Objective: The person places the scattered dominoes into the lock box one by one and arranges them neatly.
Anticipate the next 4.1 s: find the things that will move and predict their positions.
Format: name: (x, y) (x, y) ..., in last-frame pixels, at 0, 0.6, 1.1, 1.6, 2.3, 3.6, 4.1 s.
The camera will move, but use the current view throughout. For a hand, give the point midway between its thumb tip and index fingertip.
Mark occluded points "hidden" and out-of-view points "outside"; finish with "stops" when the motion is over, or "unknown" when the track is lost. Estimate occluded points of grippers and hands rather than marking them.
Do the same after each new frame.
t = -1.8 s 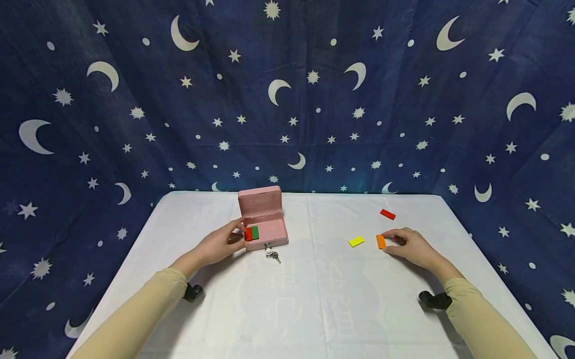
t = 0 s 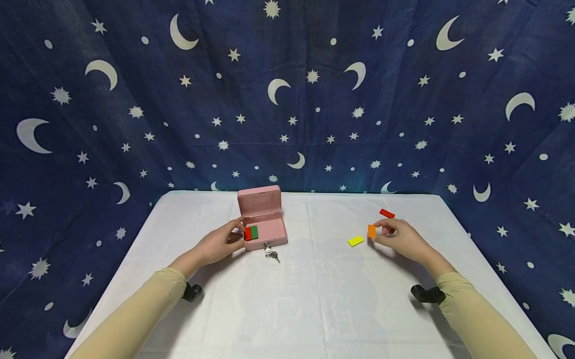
orange domino: (371, 231) (356, 227) (341, 224) (325, 222) (308, 225) (281, 226) (274, 225)
right hand: (375, 234) (361, 231) (346, 227) (330, 225) (313, 227) (285, 228) (276, 226)

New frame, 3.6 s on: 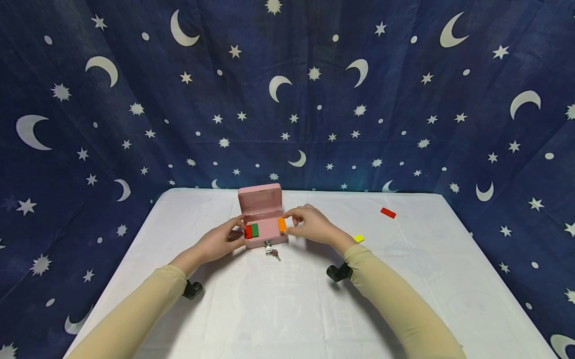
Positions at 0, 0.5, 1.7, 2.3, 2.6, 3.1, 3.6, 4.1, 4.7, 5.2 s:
orange domino: (282, 224) (274, 224) (262, 225) (260, 227) stops
right hand: (286, 227) (277, 225) (265, 226) (263, 227) (264, 228) (264, 230) (265, 230) (264, 231) (265, 225) (281, 222)

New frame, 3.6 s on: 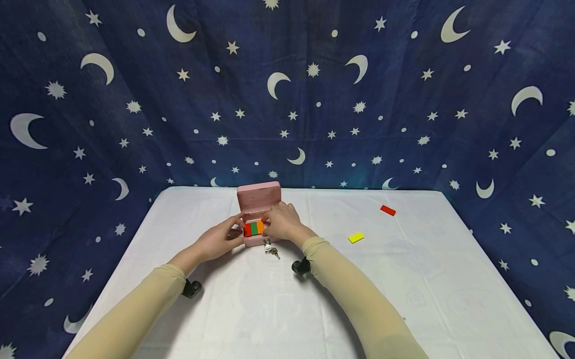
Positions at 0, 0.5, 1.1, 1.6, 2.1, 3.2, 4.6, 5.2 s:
right hand: (264, 228) (263, 229) (264, 223) (280, 220) (300, 221) (340, 224) (397, 216) (398, 218)

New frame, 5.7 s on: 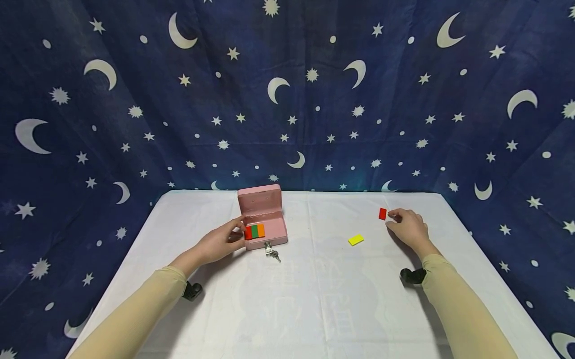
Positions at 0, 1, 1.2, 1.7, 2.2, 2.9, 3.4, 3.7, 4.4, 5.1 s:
red domino: (383, 213) (382, 214) (381, 216) (381, 216) (381, 215) (381, 216) (381, 216) (382, 216) (374, 213) (345, 211)
right hand: (392, 220) (388, 217) (388, 219) (387, 219) (387, 219) (388, 219) (388, 219) (387, 220) (381, 216) (349, 213)

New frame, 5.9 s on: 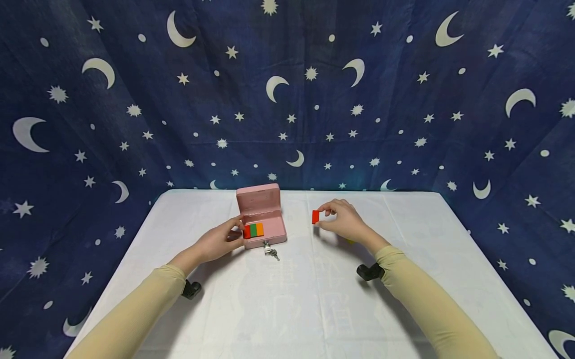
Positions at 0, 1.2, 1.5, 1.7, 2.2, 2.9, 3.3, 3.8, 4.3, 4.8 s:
red domino: (315, 216) (290, 223) (284, 224) (281, 224) (274, 224) (267, 226) stops
right hand: (320, 219) (293, 226) (288, 227) (285, 227) (277, 226) (270, 228) stops

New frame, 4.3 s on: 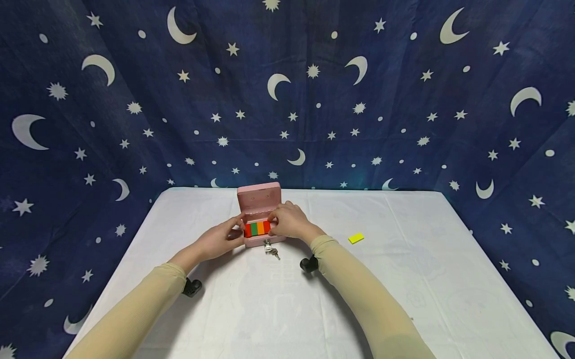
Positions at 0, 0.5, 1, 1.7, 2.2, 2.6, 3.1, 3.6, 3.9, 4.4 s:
right hand: (270, 229) (270, 229) (270, 228) (272, 224) (285, 224) (297, 225) (307, 226) (323, 229) (338, 232) (355, 236)

